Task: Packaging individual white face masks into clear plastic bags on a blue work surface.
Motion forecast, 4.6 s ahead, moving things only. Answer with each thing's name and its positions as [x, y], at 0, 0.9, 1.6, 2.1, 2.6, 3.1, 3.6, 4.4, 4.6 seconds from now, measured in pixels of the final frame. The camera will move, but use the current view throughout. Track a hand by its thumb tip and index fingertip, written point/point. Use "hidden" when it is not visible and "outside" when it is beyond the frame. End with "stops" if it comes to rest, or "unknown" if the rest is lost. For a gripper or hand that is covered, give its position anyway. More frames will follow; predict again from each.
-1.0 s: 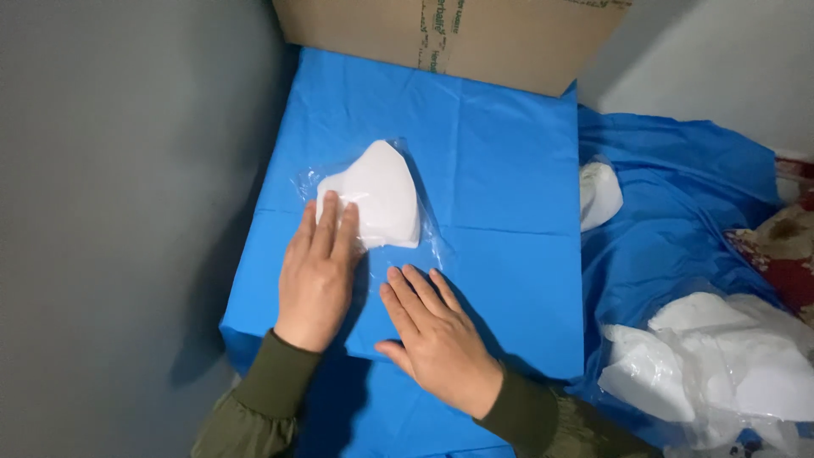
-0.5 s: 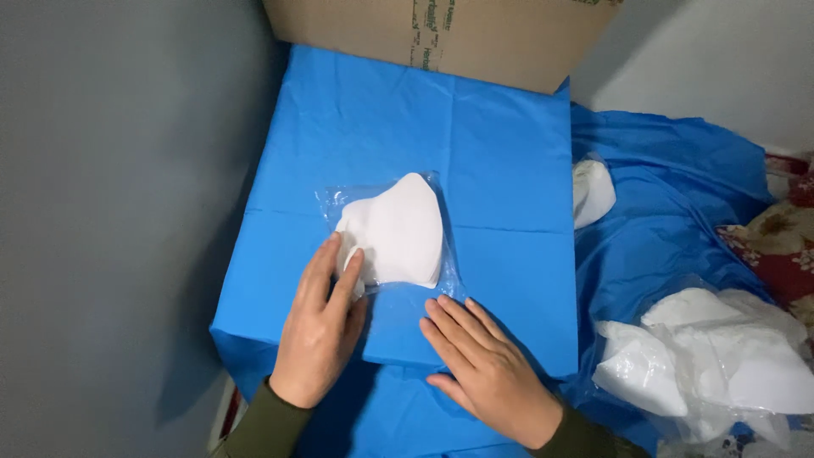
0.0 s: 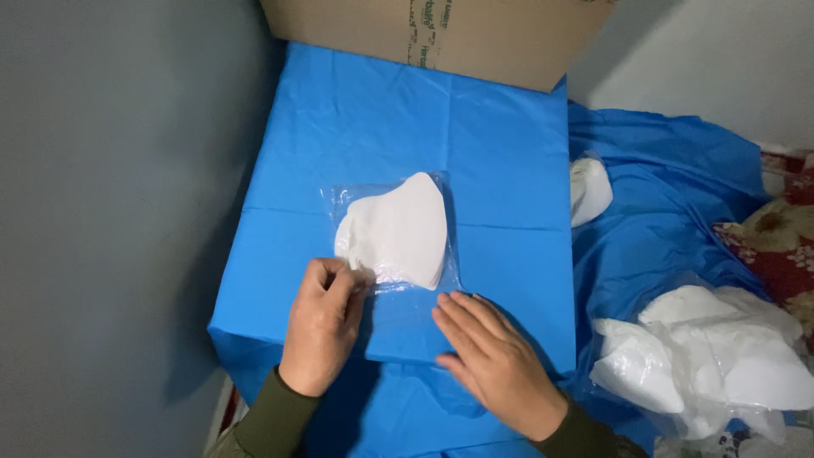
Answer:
white face masks packed in a clear bag: [394, 235] [387, 231] [404, 247] [656, 297] [620, 361] stops
left hand: [364, 285]/[364, 276] [368, 281]/[356, 282] [383, 293]/[356, 221] [438, 335]/[404, 266] [361, 303]/[333, 255] [361, 307]/[323, 262] [359, 302]/[335, 264] [367, 301]/[347, 268] [364, 302]/[343, 268]
right hand: [437, 359]/[433, 309] [448, 255]/[447, 260] [458, 263]/[463, 236] [671, 345]/[702, 295] [623, 396]/[638, 357] [557, 262]/[582, 240] [533, 214]/[538, 207] [570, 264]/[568, 262] [540, 269]/[551, 269]

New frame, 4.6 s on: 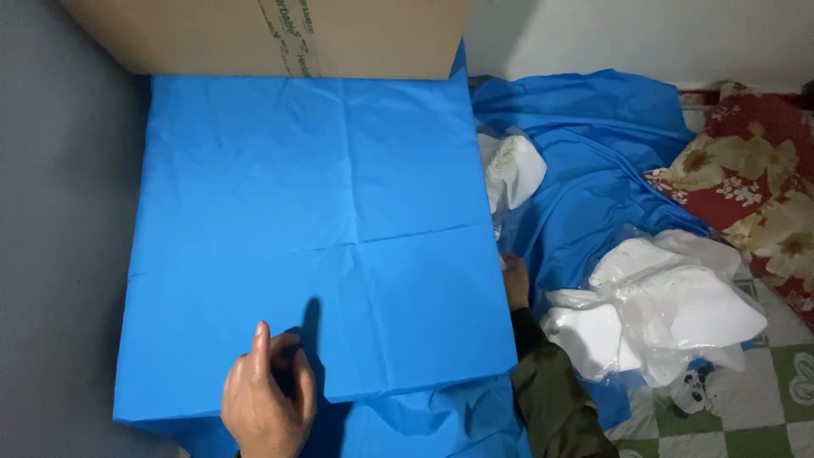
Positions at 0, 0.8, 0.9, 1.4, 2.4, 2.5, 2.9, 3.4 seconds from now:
stack of white face masks: [500, 248] [434, 270] [404, 285] [394, 299] [361, 310] [363, 323] [419, 251] [420, 192]
clear plastic bag: [501, 242] [433, 264] [406, 272] [386, 268] [328, 253] [277, 210] [232, 173] [211, 158]
left hand: [296, 352]/[259, 326] [379, 333]/[354, 270] [337, 303]/[340, 278] [275, 287]/[284, 283] [222, 242]/[218, 250] [162, 210]/[161, 220] [216, 182]/[117, 132] [302, 263]/[269, 213]
right hand: [495, 259]/[507, 254] [477, 295]/[480, 241] [447, 302]/[444, 262] [398, 328]/[412, 268] [383, 337]/[390, 272] [390, 337]/[401, 270] [437, 256]/[450, 202] [442, 183]/[455, 142]

